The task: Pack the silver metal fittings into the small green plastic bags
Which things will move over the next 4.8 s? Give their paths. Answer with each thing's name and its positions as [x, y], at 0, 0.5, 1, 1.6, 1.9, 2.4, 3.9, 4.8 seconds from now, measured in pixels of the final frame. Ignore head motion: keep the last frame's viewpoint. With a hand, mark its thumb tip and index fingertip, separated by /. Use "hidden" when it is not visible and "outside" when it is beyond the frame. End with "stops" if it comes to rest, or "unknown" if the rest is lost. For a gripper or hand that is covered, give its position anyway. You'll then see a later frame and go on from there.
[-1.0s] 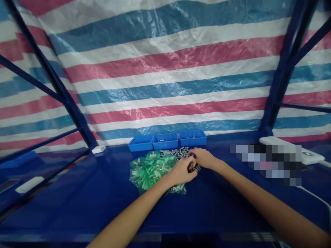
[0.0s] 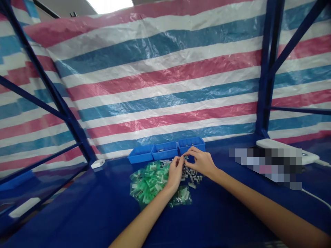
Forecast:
silver metal fitting: [184, 157] [180, 156] [194, 145] hidden hidden hidden hidden hidden
left hand: [183, 155]/[184, 163] [179, 154]/[182, 163] [201, 176]/[198, 173] [201, 180]/[198, 177] [198, 177]/[197, 175] [195, 177]/[196, 171] [181, 156]/[185, 159] [183, 157]/[186, 164]
right hand: [186, 160]/[184, 156] [184, 160]/[179, 157] [196, 149]/[194, 146] [194, 162]/[191, 157] [208, 176]/[206, 171] [194, 168]/[192, 166] [184, 156]/[182, 153] [186, 155]/[184, 155]

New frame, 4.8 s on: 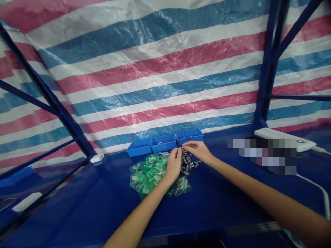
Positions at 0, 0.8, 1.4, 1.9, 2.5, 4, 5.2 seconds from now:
silver metal fitting: hidden hidden hidden [180, 147] [180, 148] [195, 140] hidden
left hand: [181, 149]/[183, 155] [183, 155]/[186, 155] [183, 154]/[186, 155] [178, 147]/[181, 155] [180, 148]/[180, 157] [185, 152]/[187, 155] [188, 157]/[190, 157]
right hand: [183, 147]/[182, 147] [191, 141]/[189, 133] [195, 154]/[192, 152] [184, 149]/[181, 140] [182, 153]/[178, 146] [195, 140]/[194, 141] [190, 157]/[188, 157]

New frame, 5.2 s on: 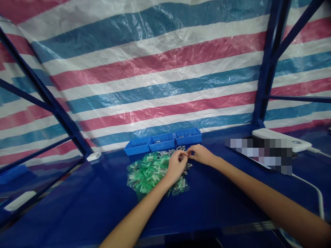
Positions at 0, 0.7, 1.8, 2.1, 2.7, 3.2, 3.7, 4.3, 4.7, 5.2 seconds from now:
silver metal fitting: hidden [180, 148] [179, 148] [179, 146] [191, 142] hidden hidden hidden hidden hidden
left hand: [186, 157]/[188, 156] [179, 147]/[180, 156] [178, 146]/[178, 155] [176, 146]/[178, 154] [176, 148]/[179, 153] [177, 149]/[180, 153] [179, 150]/[181, 155] [179, 149]/[180, 156] [180, 147]/[184, 150] [182, 155]/[182, 165]
right hand: [188, 156]/[186, 156] [181, 152]/[181, 150] [180, 155]/[178, 147] [181, 149]/[180, 145] [190, 142]/[191, 144] [190, 160]/[188, 155] [188, 157]/[186, 156] [181, 153]/[181, 149] [178, 152]/[176, 145] [204, 172]/[199, 166]

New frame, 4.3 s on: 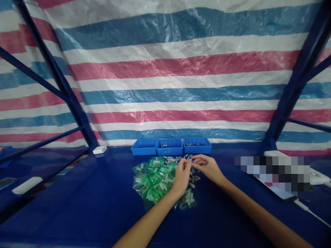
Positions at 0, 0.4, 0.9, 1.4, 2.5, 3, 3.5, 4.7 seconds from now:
silver metal fitting: [191, 161] [192, 160] hidden hidden [199, 207] [198, 149] hidden hidden
left hand: [190, 160]/[190, 167] [192, 159]/[195, 162] [195, 170]/[193, 178] [176, 185]/[176, 197] [206, 211]/[198, 211] [189, 194]/[193, 199] [199, 200]/[203, 207] [196, 170]/[196, 173]
right hand: [192, 165]/[191, 159] [190, 164]/[188, 156] [216, 190]/[210, 182] [229, 195]/[223, 193] [208, 215]/[198, 208] [198, 150]/[199, 153] [198, 186]/[192, 163] [199, 175]/[197, 170]

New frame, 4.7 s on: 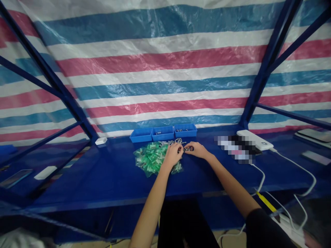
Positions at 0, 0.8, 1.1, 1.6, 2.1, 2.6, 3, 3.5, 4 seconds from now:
silver metal fitting: hidden hidden [184, 147] [181, 142] [180, 141] [185, 130] hidden hidden hidden
right hand: [185, 152]/[184, 149] [185, 150]/[182, 145] [186, 149]/[183, 147] [182, 145]/[181, 141] [180, 146]/[179, 140] [185, 129]/[184, 129] [185, 145]/[184, 142] [187, 151]/[184, 144] [240, 147]/[242, 137]

